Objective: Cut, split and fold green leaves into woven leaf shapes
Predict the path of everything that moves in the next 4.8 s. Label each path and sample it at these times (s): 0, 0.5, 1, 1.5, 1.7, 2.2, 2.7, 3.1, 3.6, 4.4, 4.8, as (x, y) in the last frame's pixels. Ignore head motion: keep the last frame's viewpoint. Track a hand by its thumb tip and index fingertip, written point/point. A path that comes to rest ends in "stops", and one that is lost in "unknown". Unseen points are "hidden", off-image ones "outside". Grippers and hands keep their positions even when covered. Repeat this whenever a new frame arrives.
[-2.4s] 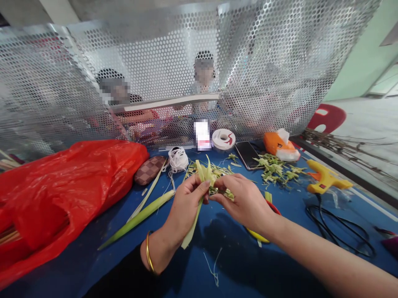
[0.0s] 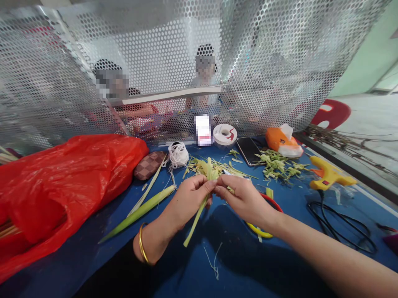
partly woven green leaf strip: (213, 180) (214, 181) (213, 181) (211, 186) (211, 186) (209, 182) (211, 179) (213, 180) (214, 186) (217, 188) (215, 189)
left hand: (220, 180)/(214, 194) (219, 182)/(215, 194) (217, 181)/(215, 191) (220, 183)/(210, 196) (217, 183)/(210, 194) (211, 173)/(212, 191) (213, 179)/(212, 180) (220, 183)/(214, 179) (223, 186)/(216, 183) (221, 186)/(221, 189) (220, 184)/(219, 186)
right hand: (216, 187)/(219, 197) (214, 188)/(220, 197) (213, 184)/(218, 201) (214, 189)/(216, 195) (217, 191)/(216, 195) (217, 185)/(214, 185) (218, 181)/(216, 183) (218, 182)/(218, 188) (219, 180)/(219, 180) (218, 179)/(219, 183) (219, 179)/(220, 183)

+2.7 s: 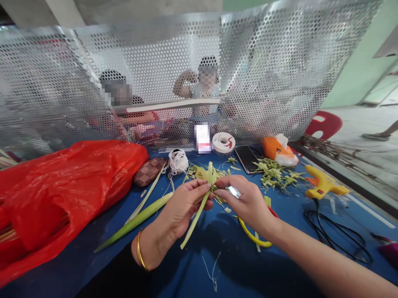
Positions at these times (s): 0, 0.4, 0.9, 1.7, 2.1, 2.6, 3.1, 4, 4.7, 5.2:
partly woven green leaf strip: (210, 186) (213, 187) (214, 193) (217, 195) (215, 196) (217, 198) (219, 199) (221, 204) (211, 192) (207, 181)
left hand: (213, 186)/(212, 188) (219, 191)/(214, 187) (222, 193)/(216, 190) (220, 193)/(220, 196) (219, 192)/(219, 193) (223, 197)/(220, 198) (227, 203)/(223, 207) (232, 210)/(229, 212) (213, 190)/(210, 189) (207, 185)/(205, 181)
right hand: (217, 189)/(216, 190) (217, 190)/(217, 196) (218, 188)/(218, 187) (217, 187)/(219, 190) (218, 186)/(220, 191) (219, 188)/(220, 194) (219, 189)/(219, 194) (220, 191)/(222, 197) (214, 200)/(224, 213) (218, 201)/(216, 204)

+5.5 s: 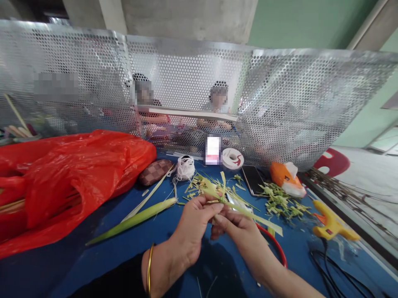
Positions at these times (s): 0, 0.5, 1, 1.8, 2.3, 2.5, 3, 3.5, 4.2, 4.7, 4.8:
partly woven green leaf strip: (225, 202) (222, 203) (227, 210) (230, 221) (225, 208) (225, 209) (221, 203) (223, 202) (226, 220) (234, 222) (228, 219)
left hand: (226, 205)/(222, 201) (223, 206)/(220, 198) (233, 213)/(234, 212) (234, 233)/(239, 240) (226, 202)/(229, 211) (228, 205)/(226, 206) (221, 195)/(222, 204) (219, 195)/(215, 193) (236, 222)/(235, 218) (240, 221)/(239, 232) (241, 227)/(235, 238)
right hand: (214, 212)/(216, 234) (217, 223)/(220, 241) (231, 202)/(233, 209) (231, 208)/(237, 218) (248, 190)/(244, 196) (229, 209)/(237, 224) (229, 207)/(231, 219) (250, 200)/(241, 209) (245, 201)/(241, 210) (241, 203)/(236, 211) (236, 207)/(235, 216)

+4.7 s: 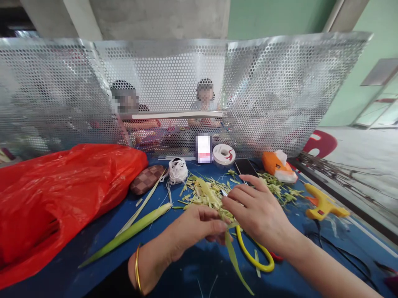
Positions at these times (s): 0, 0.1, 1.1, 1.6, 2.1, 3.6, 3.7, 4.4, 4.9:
partly woven green leaf strip: (226, 221) (220, 218) (204, 205) (211, 211) (215, 210) (217, 206) (217, 206) (215, 203) (214, 204)
left hand: (230, 219)/(232, 230) (232, 224)/(229, 236) (208, 193)/(213, 201) (219, 203)/(224, 208) (221, 207)/(220, 205) (228, 220)/(229, 204) (227, 216)/(228, 203) (217, 201)/(216, 199) (223, 209)/(224, 208)
right hand: (231, 201)/(228, 209) (226, 205)/(228, 214) (214, 235)/(203, 229) (219, 212)/(220, 222) (220, 204)/(225, 211) (223, 202)/(232, 212) (222, 202)/(233, 212) (220, 205)/(219, 202) (217, 207)/(217, 210)

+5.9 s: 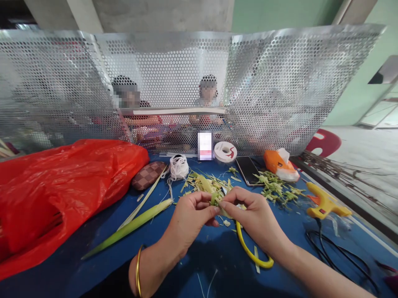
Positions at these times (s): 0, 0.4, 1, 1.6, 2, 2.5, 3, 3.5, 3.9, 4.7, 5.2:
partly woven green leaf strip: (216, 201) (217, 204) (216, 198) (219, 206) (220, 206) (207, 193) (205, 195) (203, 201) (207, 201) (216, 202) (213, 198)
left hand: (223, 207)/(219, 203) (226, 214)/(225, 211) (223, 205)/(224, 207) (220, 200)/(228, 206) (220, 199)/(227, 210) (203, 184)/(211, 185) (202, 183)/(213, 191) (203, 184)/(209, 189) (209, 186)/(214, 198) (220, 197)/(221, 198) (221, 202)/(219, 192)
right hand: (222, 202)/(225, 210) (223, 203)/(225, 211) (219, 201)/(221, 193) (218, 204)/(221, 204) (222, 195)/(227, 203) (210, 208)/(209, 202) (207, 219)/(206, 221) (208, 238)/(220, 249) (221, 203)/(225, 204) (227, 186)/(224, 193) (210, 213)/(211, 227)

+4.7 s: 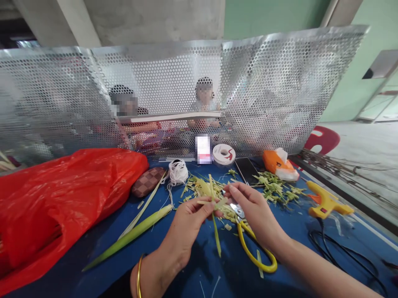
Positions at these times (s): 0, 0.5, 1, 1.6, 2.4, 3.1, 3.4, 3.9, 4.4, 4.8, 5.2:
partly woven green leaf strip: (215, 207) (212, 202) (216, 210) (218, 222) (214, 201) (213, 206) (214, 204) (212, 211) (218, 213) (225, 226) (228, 239)
left hand: (219, 202)/(220, 203) (219, 206)/(217, 197) (226, 214)/(223, 210) (225, 222)/(221, 223) (217, 204)/(215, 197) (219, 208)/(211, 202) (211, 196)/(209, 192) (215, 202)/(213, 198) (222, 211)/(224, 211) (236, 232)/(233, 233) (239, 244)/(235, 247)
right hand: (226, 189)/(223, 197) (209, 218)/(211, 232) (220, 200)/(224, 207) (228, 199)/(230, 208) (211, 210)/(217, 227) (213, 223)/(221, 240) (219, 216)/(222, 221) (215, 224)/(224, 244) (223, 204)/(225, 208) (223, 203)/(230, 214) (225, 203)/(232, 214)

